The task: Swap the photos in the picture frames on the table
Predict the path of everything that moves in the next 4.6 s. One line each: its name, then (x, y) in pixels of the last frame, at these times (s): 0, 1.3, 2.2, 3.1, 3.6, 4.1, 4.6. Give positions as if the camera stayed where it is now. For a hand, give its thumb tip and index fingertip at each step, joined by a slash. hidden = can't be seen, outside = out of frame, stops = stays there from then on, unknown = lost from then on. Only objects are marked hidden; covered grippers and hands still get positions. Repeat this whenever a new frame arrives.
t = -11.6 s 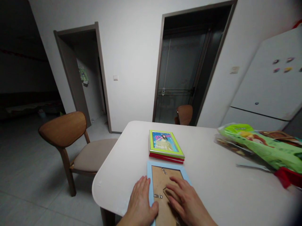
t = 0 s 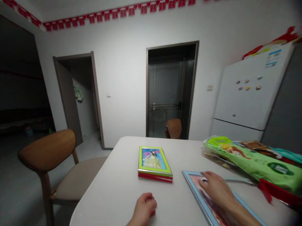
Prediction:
lime green picture frame: (154, 161) (155, 225) (157, 217) (155, 220) (156, 218) (154, 216) (158, 215)
brown backing board of green frame: hidden (156, 224) (157, 217) (156, 223) (157, 220) (152, 208) (107, 210)
left hand: (158, 199)/(154, 194) outside outside/(138, 206) outside/(134, 206) outside/(134, 206) (141, 216)/(139, 202) (100, 199)/(101, 192)
right hand: (200, 179)/(198, 175) outside/(174, 204) (138, 217)/(135, 218) (152, 201)/(147, 196) outside outside/(149, 212) (180, 217)/(179, 195)

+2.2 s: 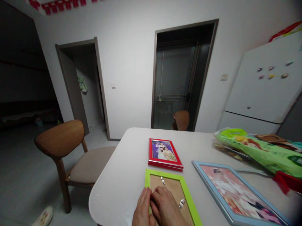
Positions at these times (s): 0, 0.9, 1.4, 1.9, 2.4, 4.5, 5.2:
brown backing board of green frame: (171, 202) (169, 207) (170, 204) (167, 194) (122, 194) stops
girl photo with cream paper insert: (165, 150) (165, 150) (165, 150) (165, 150) (165, 150) (164, 191) (174, 192)
left hand: (148, 219)/(151, 192) (148, 219)/(147, 191) (148, 219)/(146, 191) (157, 200)/(152, 188) (115, 184)/(114, 178) (157, 203)/(156, 184) (166, 185)/(165, 177)
right hand: (152, 201)/(149, 202) (166, 188)/(160, 183) outside/(166, 214) (171, 210)/(164, 197) (194, 203)/(191, 183) (181, 186)/(168, 182) (186, 187)/(175, 181)

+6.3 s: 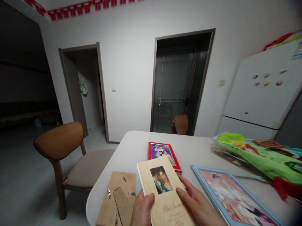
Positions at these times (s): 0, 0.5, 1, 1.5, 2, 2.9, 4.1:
brown backing board of green frame: (119, 198) (119, 198) (119, 198) (119, 198) (119, 198) (170, 206) (169, 207)
girl photo with cream paper insert: (165, 193) (176, 209) (172, 205) (168, 206) (169, 205) hidden hidden
left hand: (155, 194)/(159, 184) outside/(153, 199) outside/(159, 202) outside/(163, 209) outside/(144, 202) outside/(165, 223) outside
right hand: (177, 186)/(172, 173) (189, 205)/(181, 191) (186, 204)/(184, 189) (179, 213)/(176, 197) (162, 218)/(157, 202) outside/(182, 220) (185, 204)/(181, 207)

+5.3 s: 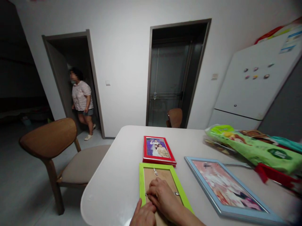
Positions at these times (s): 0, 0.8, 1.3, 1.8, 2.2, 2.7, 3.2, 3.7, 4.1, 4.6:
lime green picture frame: (163, 193) (162, 193) (199, 186) (228, 178) (224, 181) stops
red picture frame with purple photo: (158, 149) (158, 149) (158, 149) (158, 149) (158, 149) (158, 161) (164, 197) (162, 198) (161, 195) (163, 194)
brown backing board of green frame: (163, 193) (162, 193) (195, 186) hidden hidden hidden hidden hidden hidden hidden
right hand: (151, 194)/(147, 198) (179, 218)/(172, 212) (195, 193)/(183, 192) (243, 175)/(236, 168) (185, 164)/(180, 156) (160, 181)/(154, 174) (189, 187)/(184, 173) (185, 204)/(178, 188) (175, 194)/(169, 188) (154, 179)/(152, 179)

